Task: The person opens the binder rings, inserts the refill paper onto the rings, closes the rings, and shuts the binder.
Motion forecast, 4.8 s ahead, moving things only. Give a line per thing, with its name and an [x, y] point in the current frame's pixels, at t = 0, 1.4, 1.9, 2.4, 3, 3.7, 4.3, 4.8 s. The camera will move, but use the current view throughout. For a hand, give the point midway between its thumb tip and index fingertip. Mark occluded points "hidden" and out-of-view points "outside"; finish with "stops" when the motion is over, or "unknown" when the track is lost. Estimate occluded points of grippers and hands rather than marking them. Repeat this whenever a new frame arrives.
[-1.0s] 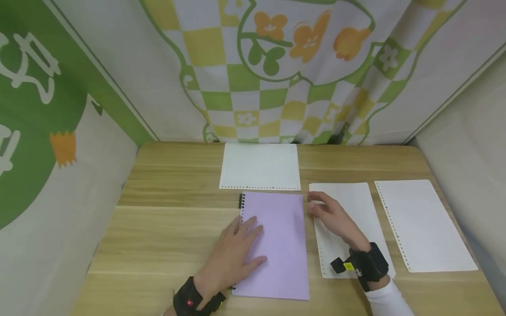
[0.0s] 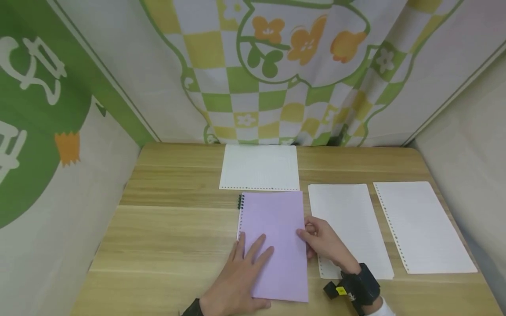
purple ring binder: [272, 245] [253, 244] [239, 241] stops
left hand: [265, 271] [217, 253] [171, 249] [159, 251] [163, 257] [164, 257] [211, 210] [232, 194]
right hand: [290, 230] [272, 239] [272, 239] [272, 239] [272, 240] [271, 238] [254, 208] [238, 195]

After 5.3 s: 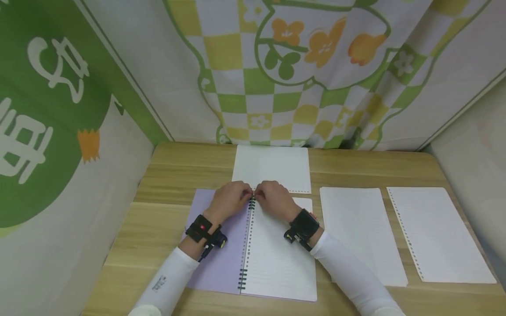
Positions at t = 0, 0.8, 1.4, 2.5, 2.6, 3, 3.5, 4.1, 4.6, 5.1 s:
left hand: [245, 194] [244, 194] [242, 208] [242, 209] [241, 209] [238, 209] [237, 208] [238, 249] [237, 267] [236, 266]
right hand: [248, 195] [249, 197] [248, 208] [249, 208] [249, 209] [249, 207] [249, 209] [245, 249] [239, 267] [242, 268]

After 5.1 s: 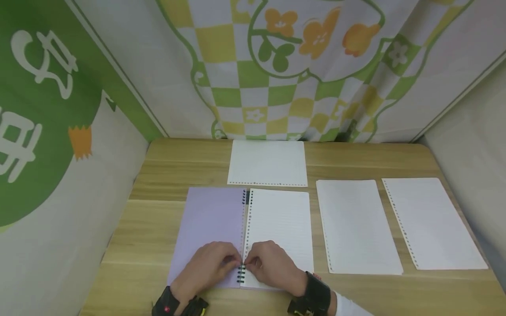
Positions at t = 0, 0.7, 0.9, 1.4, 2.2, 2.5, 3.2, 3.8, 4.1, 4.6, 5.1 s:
left hand: [234, 261] [232, 276] [232, 281] [232, 281] [229, 280] [229, 280] [227, 280] [267, 234] [287, 225] [321, 242] [321, 246]
right hand: [240, 263] [237, 281] [237, 281] [237, 280] [239, 282] [238, 281] [241, 281] [279, 233] [309, 217] [357, 214] [366, 216]

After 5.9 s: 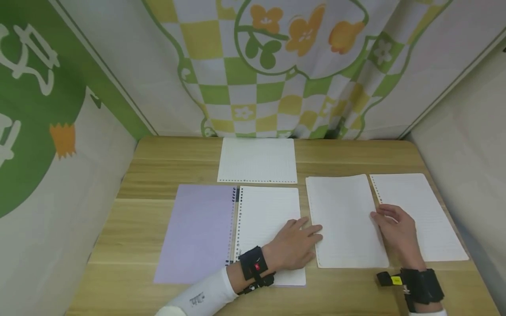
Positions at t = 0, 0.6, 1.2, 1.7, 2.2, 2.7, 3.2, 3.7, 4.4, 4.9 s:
white punched refill sheet: [345, 220] [347, 221] [349, 217] [332, 220] [316, 227] [301, 232] [285, 231] [272, 231] stops
left hand: [309, 241] [310, 240] [306, 218] [290, 204] [275, 206] [261, 212] [241, 210] [234, 205] [240, 208] [239, 215]
right hand: [365, 208] [363, 216] [364, 215] [351, 217] [334, 218] [321, 220] [306, 218] [293, 218] stops

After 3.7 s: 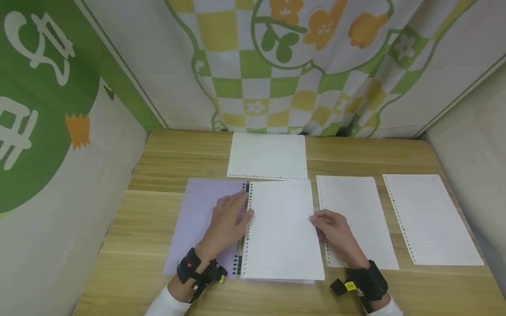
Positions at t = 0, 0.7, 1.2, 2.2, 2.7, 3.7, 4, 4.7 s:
left hand: [244, 201] [250, 205] [248, 211] [249, 253] [249, 254] [305, 242] [320, 254] [320, 256]
right hand: [303, 216] [302, 216] [301, 217] [301, 219] [312, 215] [367, 211] [370, 211] [380, 214]

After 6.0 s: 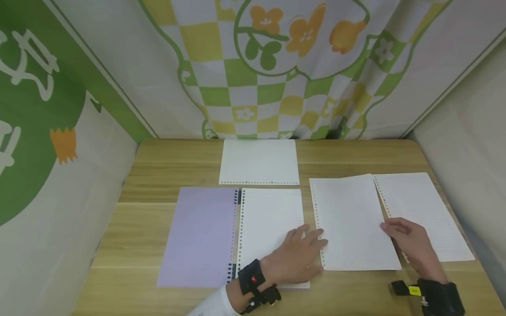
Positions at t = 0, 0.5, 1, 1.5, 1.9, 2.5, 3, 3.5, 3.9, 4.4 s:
white punched refill sheet: [352, 221] [345, 222] [323, 227] [306, 234] [294, 235] [276, 234] stops
left hand: [316, 250] [300, 216] [285, 214] [268, 219] [251, 220] [237, 214] [238, 209] [240, 210] [240, 215] [242, 250]
right hand: [371, 221] [361, 224] [341, 222] [324, 223] [312, 224] [297, 224] stops

